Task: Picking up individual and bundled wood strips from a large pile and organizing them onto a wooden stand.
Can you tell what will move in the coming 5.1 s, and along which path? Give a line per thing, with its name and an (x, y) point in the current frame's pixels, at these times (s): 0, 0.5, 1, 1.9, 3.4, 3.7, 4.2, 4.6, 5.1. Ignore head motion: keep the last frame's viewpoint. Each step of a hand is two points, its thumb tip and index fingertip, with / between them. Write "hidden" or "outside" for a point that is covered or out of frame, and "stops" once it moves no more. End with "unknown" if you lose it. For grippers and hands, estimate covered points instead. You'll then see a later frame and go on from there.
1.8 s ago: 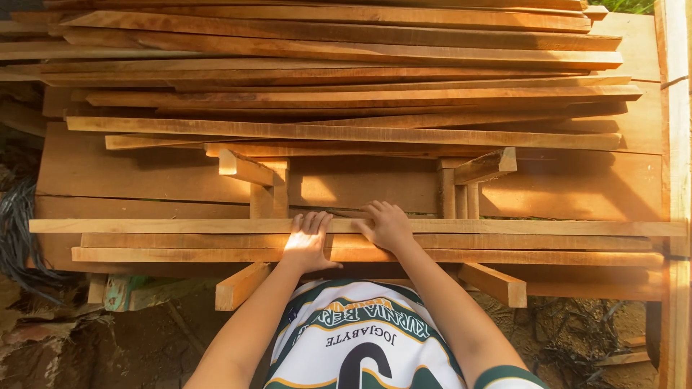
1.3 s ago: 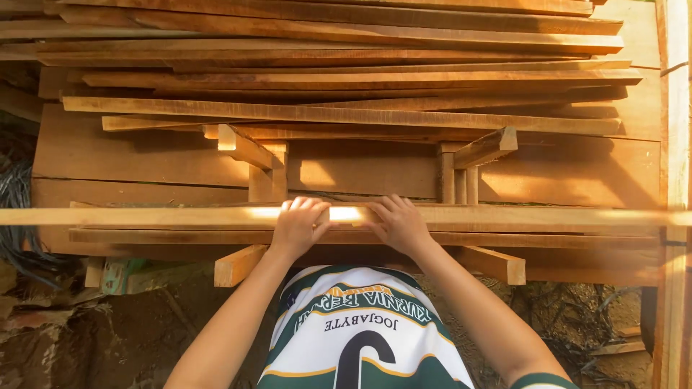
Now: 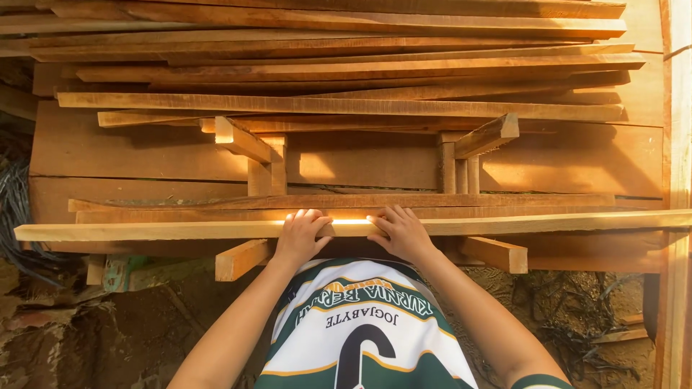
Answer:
long pale wood strip: (357, 228) (355, 232) (355, 230) (358, 232) (354, 245) stops
reddish-brown wood strip: (344, 21) (344, 21) (344, 21) (344, 21) (344, 21) (335, 16) (337, 39) (347, 51) (360, 194)
left hand: (329, 240)/(328, 222) (329, 242)/(326, 228) (336, 238)/(330, 224) (341, 241)/(339, 224) (327, 56)/(307, 32) (314, 40)/(298, 16) (299, 50)/(294, 36) (314, 65)/(310, 47) (332, 214)/(336, 193)
right hand: (369, 237)/(377, 225) (373, 241)/(374, 227) (368, 240)/(372, 228) (360, 218)/(366, 211) (373, 53)/(385, 29) (379, 39)/(393, 10) (382, 47)/(393, 35) (382, 48)/(407, 44) (375, 208)/(386, 190)

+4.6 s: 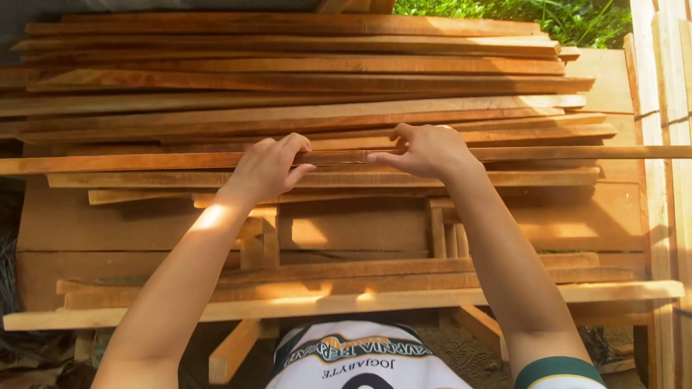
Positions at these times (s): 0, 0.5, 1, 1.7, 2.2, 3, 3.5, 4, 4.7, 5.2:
reddish-brown wood strip: (337, 158) (354, 298) (354, 292) (354, 295) (360, 292) (356, 294) (355, 293) (356, 294) (357, 294) (361, 298)
left hand: (304, 171)/(300, 153) (326, 314)/(330, 292) (328, 292)/(329, 281) (334, 311)/(327, 285) (334, 314)/(326, 287) (334, 313)/(326, 284) stops
right hand: (371, 160)/(397, 144) (369, 318)/(381, 292) (359, 293)/(366, 285) (359, 308)/(366, 286) (366, 301)/(370, 285) (354, 306)/(362, 286) (353, 302)/(358, 284) (349, 306)/(359, 291) (343, 303)/(356, 288) (338, 311)/(373, 296)

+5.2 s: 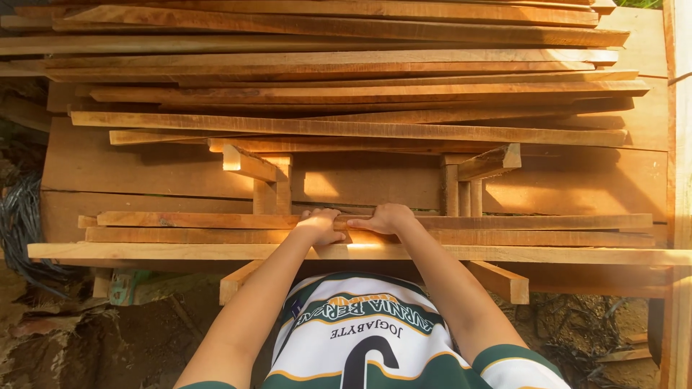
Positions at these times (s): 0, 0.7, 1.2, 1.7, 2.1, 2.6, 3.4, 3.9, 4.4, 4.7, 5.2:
long tan wood strip: (333, 58) (333, 58) (333, 58) (325, 42) (334, 57) (334, 76) (347, 151) (345, 231) (346, 240) (346, 245) (347, 245)
left hand: (344, 237)/(337, 213) (356, 233)/(337, 222) (356, 216)/(336, 222) (320, 79)/(307, 60) (307, 90)/(292, 69) (303, 91)/(298, 86) (337, 147)/(296, 159) (332, 241)/(321, 224) (338, 249)/(327, 232) (339, 252)/(326, 237) (340, 256)/(327, 238)
right hand: (346, 227)/(378, 223) (348, 226)/(376, 225) (361, 199)/(371, 200) (377, 77)/(388, 58) (372, 83)/(391, 56) (380, 97)/(392, 79) (401, 170)/(417, 159) (377, 242)/(391, 223) (382, 246)/(390, 232) (377, 252)/(389, 236) (368, 239)/(376, 224)

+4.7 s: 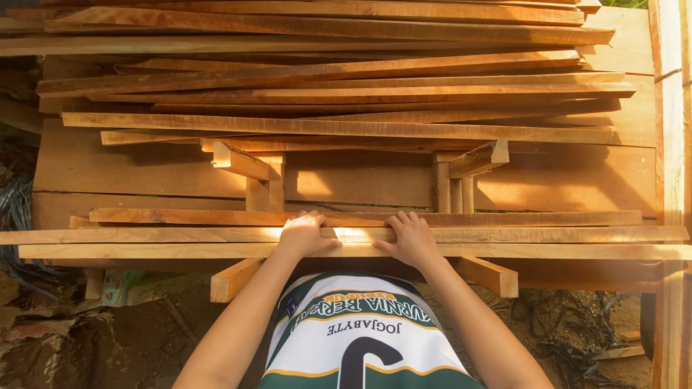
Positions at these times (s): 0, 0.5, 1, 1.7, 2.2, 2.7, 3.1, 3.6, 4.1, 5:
reddish-brown wood strip: (365, 218) (365, 218) (365, 218) (365, 218) (365, 218) (362, 218) (367, 189) (373, 209) (364, 205) (363, 217)
long tan wood strip: (344, 234) (345, 235) (343, 236) (347, 256) (347, 255) (345, 254) stops
warped bark-edged wood strip: (344, 226) (344, 226) (344, 226) (344, 226) (344, 226) (344, 226) (344, 193) (338, 182) stops
left hand: (337, 244)/(324, 229) (338, 248)/(325, 231) (335, 251)/(325, 231) (327, 253)/(322, 249) (327, 250)/(323, 249) (333, 239)/(324, 245) (332, 236)/(326, 240) (332, 233)/(325, 239) (333, 233)/(328, 235) (327, 216)/(308, 220)
right hand: (376, 243)/(388, 227) (367, 230)/(374, 215) (357, 249)/(369, 230) (361, 256)/(359, 249) (357, 254)/(356, 249) (351, 226)/(365, 213) (355, 194)/(363, 181) (351, 218)/(364, 207) (355, 210)/(361, 201) (351, 223)/(371, 219)

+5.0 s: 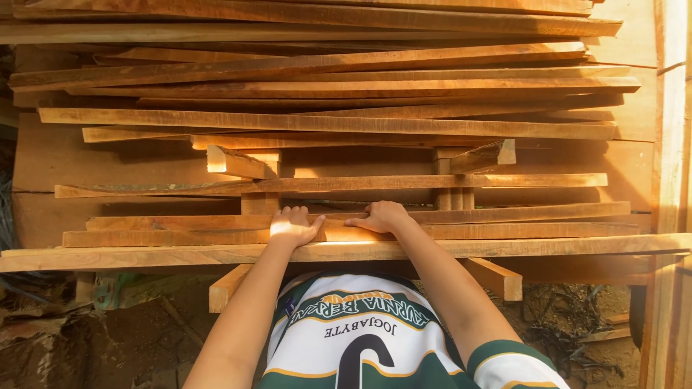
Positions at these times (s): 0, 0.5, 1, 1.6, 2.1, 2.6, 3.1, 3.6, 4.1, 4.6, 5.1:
warped bark-edged wood strip: (333, 184) (336, 182) (331, 208) (338, 213) (340, 221) (341, 217) (342, 216) (338, 212) (339, 213) (342, 212) (347, 216)
left hand: (322, 216)/(304, 219) (325, 215)/(315, 211) (328, 202)/(313, 212) (338, 206)/(320, 218) (331, 233)/(319, 220) (327, 235)/(318, 219) (329, 237)/(317, 216) (333, 233)/(319, 212) (334, 232)/(320, 211) (334, 229)/(322, 206) (333, 225)/(327, 209)
right hand: (347, 224)/(367, 219) (351, 192)/(361, 173) (353, 216)/(369, 203) (348, 224)/(362, 208) (356, 227)/(364, 216) (355, 226)/(366, 211) (356, 222)/(361, 210) (353, 220)/(362, 206) (355, 219)/(361, 210) (341, 203)/(369, 216) (360, 196)/(375, 213)

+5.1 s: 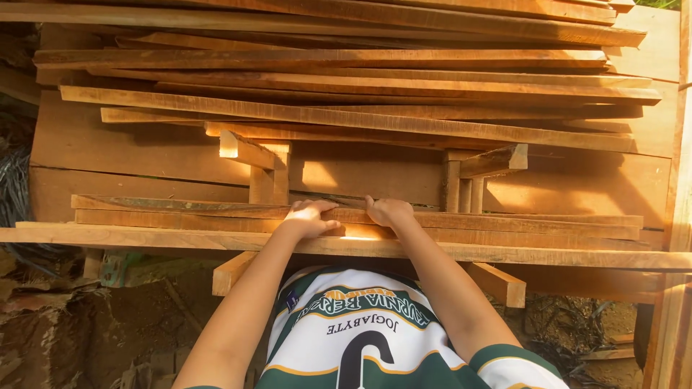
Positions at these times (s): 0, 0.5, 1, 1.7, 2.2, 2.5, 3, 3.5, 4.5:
long tan wood strip: (344, 247) (344, 247) (346, 244) (343, 223) (340, 226) (340, 227) (341, 226) (335, 228) (334, 227)
left hand: (338, 224)/(333, 206) (339, 228)/(330, 209) (328, 256)/(330, 237) (331, 232)/(328, 218) (354, 231)/(333, 202) (355, 208)/(334, 209) (351, 209)/(336, 209) (350, 221)/(334, 204) (348, 219)/(343, 204)
right hand: (367, 196)/(381, 213) (364, 205)/(371, 204) (368, 258)/(378, 244) (367, 236)/(371, 219) (361, 238)/(372, 221) (357, 239)/(369, 227) (356, 238)/(362, 219) (352, 235)/(357, 224) (355, 211)/(368, 211)

